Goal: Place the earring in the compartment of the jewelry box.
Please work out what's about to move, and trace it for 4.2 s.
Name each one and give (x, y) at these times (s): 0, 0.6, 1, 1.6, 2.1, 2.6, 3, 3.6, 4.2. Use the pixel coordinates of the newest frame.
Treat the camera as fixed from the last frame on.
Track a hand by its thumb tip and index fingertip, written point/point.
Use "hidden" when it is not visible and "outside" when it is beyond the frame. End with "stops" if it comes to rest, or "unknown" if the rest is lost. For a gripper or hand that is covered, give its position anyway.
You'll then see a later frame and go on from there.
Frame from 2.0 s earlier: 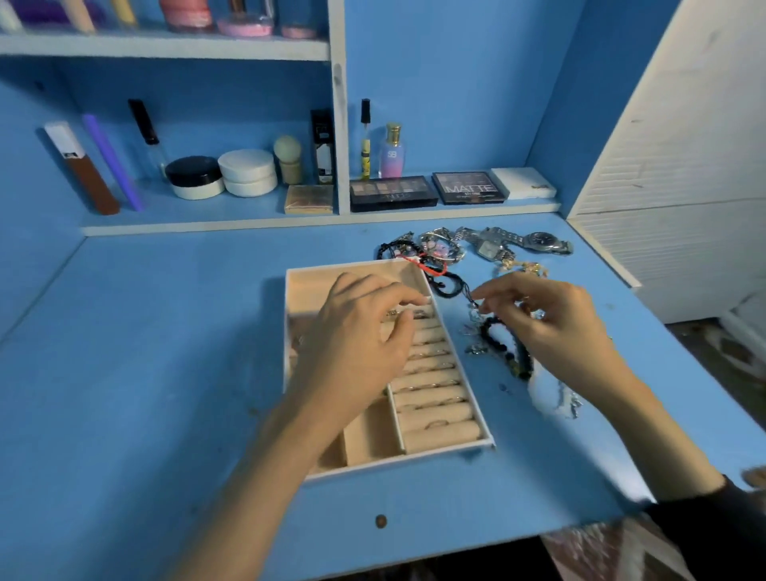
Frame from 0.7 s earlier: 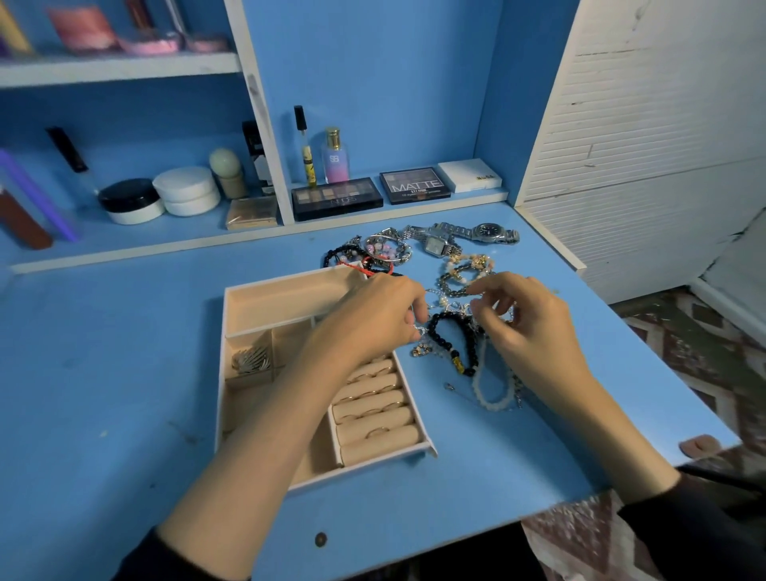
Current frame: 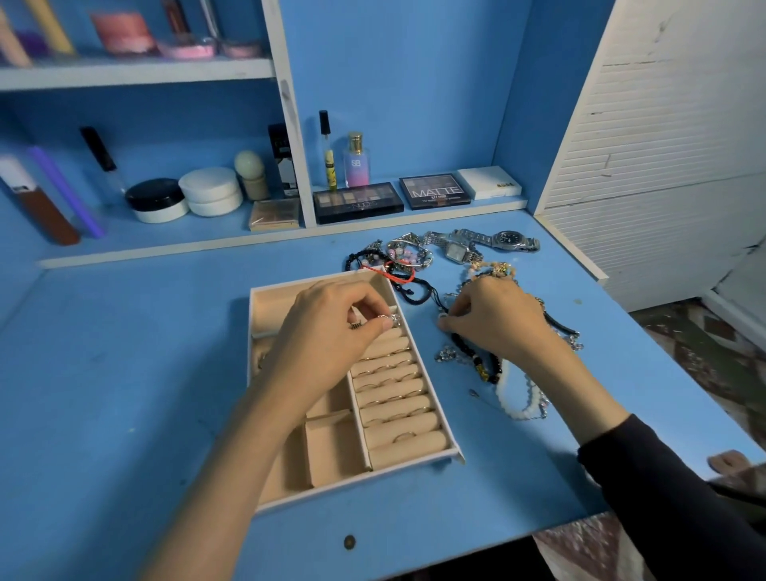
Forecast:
small silver earring: (393, 319) (326, 315) (326, 353) (316, 357) stops
small silver earring: (440, 317) (413, 301) (362, 298) (322, 344) (320, 354) stops
silver heart earring: hidden hidden hidden hidden hidden hidden hidden (489, 320) (512, 284)
left hand: (396, 316)/(396, 316) (322, 305)/(326, 305) (322, 334)/(338, 333) (272, 299)/(286, 283) (268, 306)/(279, 290) (364, 292)/(380, 282) (469, 291)/(480, 284) (473, 295)/(482, 290) (491, 306)/(470, 302)
right hand: (441, 316)/(456, 327) (415, 297)/(423, 302) (357, 298)/(367, 299) (309, 335)/(316, 332) (313, 324)/(315, 322) (452, 292)/(441, 294) (503, 304)/(496, 301) (485, 319)/(496, 314) (519, 271)/(527, 282)

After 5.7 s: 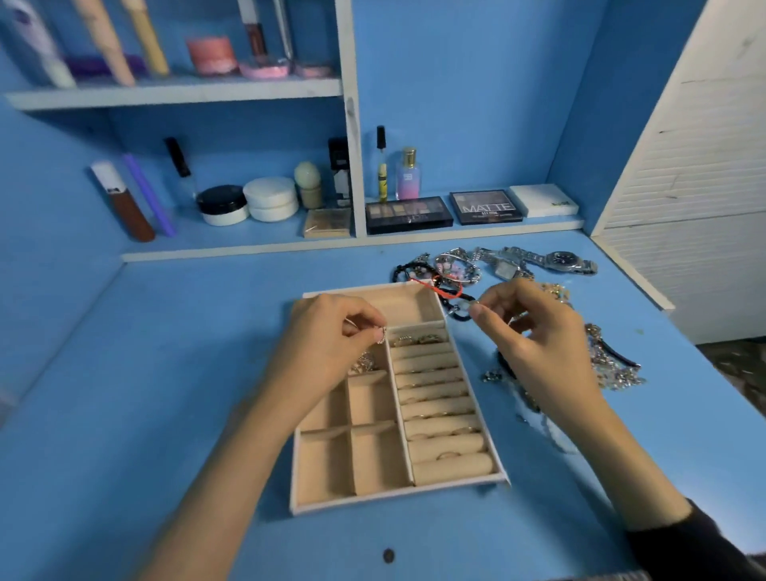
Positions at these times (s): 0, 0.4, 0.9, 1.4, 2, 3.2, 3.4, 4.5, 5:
silver heart earring: (379, 335) (375, 350) (359, 362) (359, 362) hidden hidden hidden hidden hidden
silver heart earring: (463, 309) (419, 314) (366, 343) (365, 358) hidden hidden hidden hidden hidden
beaded hoop earring: hidden hidden hidden hidden hidden (572, 337) (565, 328) (451, 309) (331, 375)
beaded hoop earring: hidden hidden hidden hidden hidden hidden hidden (508, 320) (391, 332)
left hand: (382, 330)/(390, 326) (374, 332)/(385, 327) (314, 298)/(323, 284) (313, 299)/(325, 286) (426, 300)/(444, 291) (549, 326)/(553, 347) (566, 305)/(565, 313) (448, 285)/(450, 285) (335, 351)/(337, 357)
right hand: (471, 304)/(477, 315) (426, 309)/(432, 316) (358, 335)/(370, 333) (366, 332)/(368, 329) (492, 311)/(485, 316) (641, 328)/(616, 317) (640, 328)/(616, 318) (511, 303)/(505, 305) (401, 321)/(400, 327)

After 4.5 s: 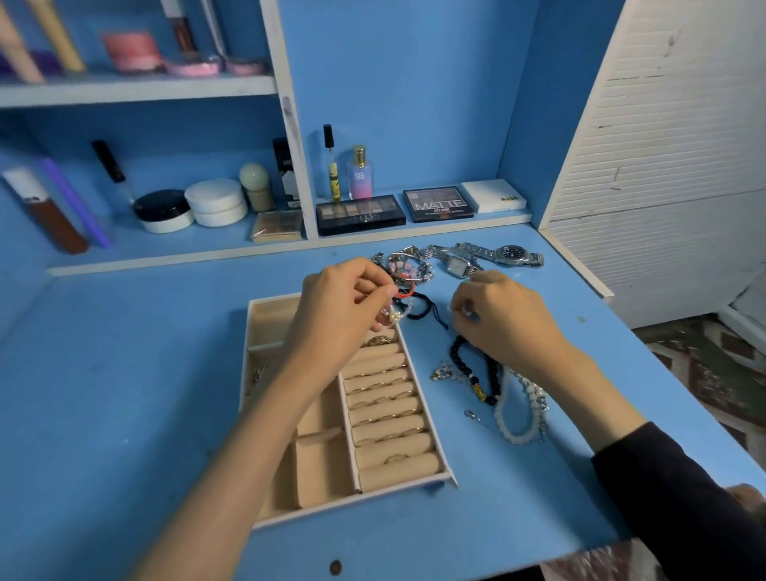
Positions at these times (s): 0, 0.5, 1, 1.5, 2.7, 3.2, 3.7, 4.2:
beaded hoop earring: (396, 309) (274, 385) (265, 424) stops
beaded hoop earring: (458, 316) (338, 336) (290, 378) (266, 416) hidden (272, 417) stops
small ornate metal jewelry piece: (444, 374) (444, 374) (444, 374) (444, 374) (444, 374) (452, 372) (467, 331) (520, 327)
left hand: (393, 286)/(395, 285) (279, 360)/(279, 366) (290, 396)/(292, 389) (241, 342)/(249, 331) (408, 326)/(423, 314) (461, 367)/(453, 353) (471, 313)/(472, 321) (520, 315)/(526, 319)
right hand: (460, 299)/(455, 302) (346, 324)/(345, 330) (299, 364)/(291, 369) (263, 394)/(255, 401) (457, 325)/(452, 329) (513, 329)/(508, 334) (537, 317)/(523, 317) (568, 336)/(560, 341)

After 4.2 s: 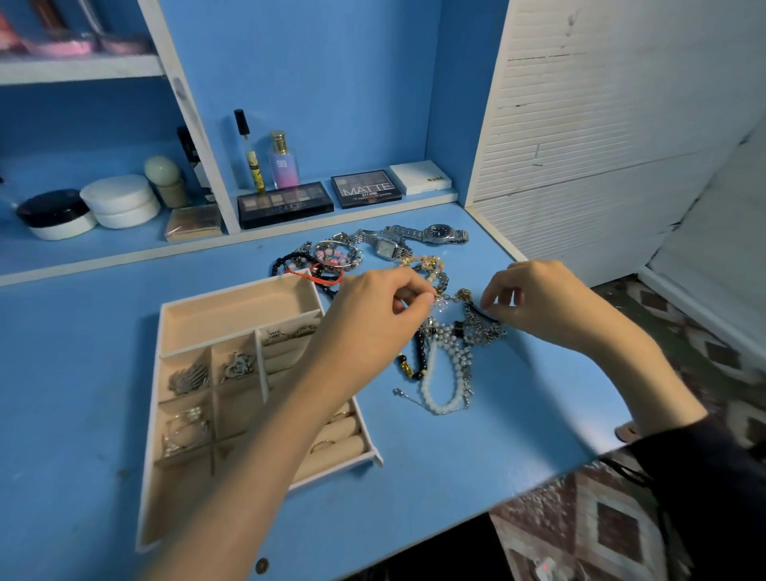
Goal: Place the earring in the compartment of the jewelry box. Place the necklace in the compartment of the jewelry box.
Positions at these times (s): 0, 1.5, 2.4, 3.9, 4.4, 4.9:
small ornate metal jewelry piece: (438, 302) (408, 292) (133, 313) (137, 342) (146, 346) (175, 368)
silver chain with black plate: (482, 314) (458, 276) (101, 304) (192, 493) (162, 515) (179, 501)
left hand: (433, 290)/(440, 293) (400, 279)/(412, 281) (115, 290)/(127, 300) (120, 326)/(129, 331) (131, 332)/(139, 340) (167, 348)/(179, 351)
right hand: (487, 306)/(480, 311) (497, 190)/(484, 183) (125, 103)/(84, 69) (161, 468)/(156, 453) (145, 499)/(149, 492) (215, 407)/(224, 407)

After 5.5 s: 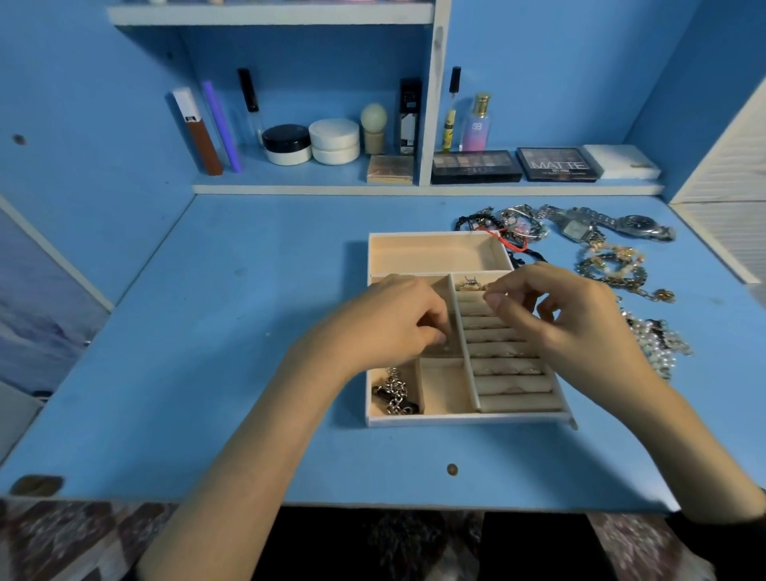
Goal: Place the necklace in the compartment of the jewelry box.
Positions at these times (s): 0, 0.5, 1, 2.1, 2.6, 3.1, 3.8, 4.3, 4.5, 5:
pink bead charm chain: hidden hidden (685, 342) (710, 296) (733, 272) (724, 278) (614, 268) (461, 287) (440, 316) (436, 331)
pearl strand with black clover: (652, 344) (652, 344) (652, 344) (652, 344) (659, 336) (659, 314) (564, 213) (422, 229) (395, 234) (418, 255)
left hand: (447, 330)/(455, 334) (487, 295)/(497, 291) (636, 334)/(643, 338) (642, 318)/(655, 322) (657, 334)/(671, 326) (671, 288)/(666, 288) (556, 161)/(569, 157) (413, 184)/(424, 183) (392, 189)/(399, 191) (415, 210)/(423, 213)
right hand: (490, 299)/(487, 306) (600, 287)/(593, 293) (695, 322)/(686, 318) (742, 274)/(741, 279) outside (756, 256)/(764, 256) (636, 240)/(640, 242) (470, 257)/(470, 262) (446, 269)/(448, 275) (453, 305)/(446, 302)

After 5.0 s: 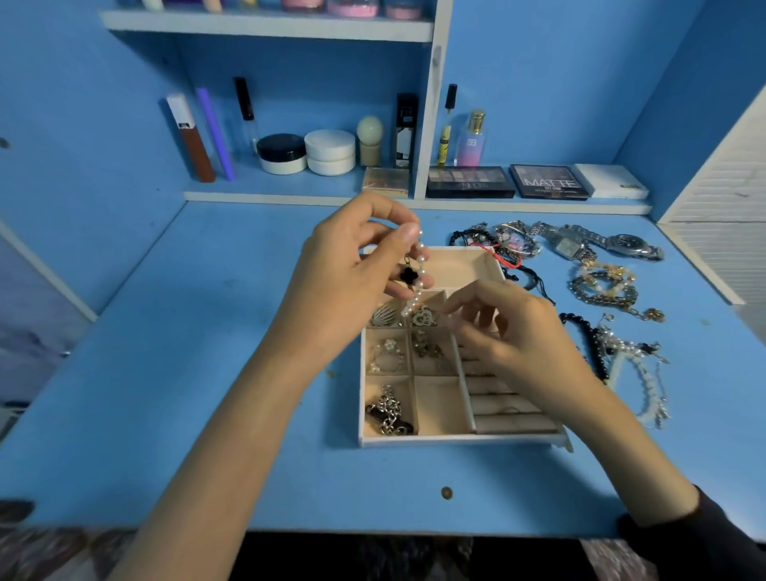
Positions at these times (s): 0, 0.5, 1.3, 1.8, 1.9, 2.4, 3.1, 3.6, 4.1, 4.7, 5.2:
pearl strand with black clover: (415, 273) (451, 365) (448, 407) (452, 405) stops
pearl strand with silver clasp: (619, 345) (619, 345) (619, 345) (619, 345) (619, 345) (633, 356) (657, 305) (664, 243) (637, 247) (601, 253) (584, 249)
thin chain with black charm: (646, 349) (646, 349) (646, 349) (646, 349) (646, 349) (646, 349) (622, 342) (604, 338) (596, 331) (616, 303) (636, 281)
left hand: (414, 227)/(422, 231) (461, 324)/(464, 327) (477, 377)/(478, 378) (623, 359)/(632, 362) (633, 352)/(643, 353) (650, 347)/(639, 340) (704, 275)/(694, 275) (700, 196)/(693, 204) (664, 205)/(658, 213) (623, 209)/(621, 216) (605, 208)/(603, 215)
right hand: (449, 322)/(442, 319) (482, 315)/(472, 316) (517, 308)/(503, 310) (659, 316)/(648, 316) (668, 321)/(658, 319) (676, 323)/(667, 318) (686, 320)/(676, 317) (609, 332)/(614, 332) (598, 324)/(605, 335) (649, 269)/(645, 288) (665, 246)/(655, 263)

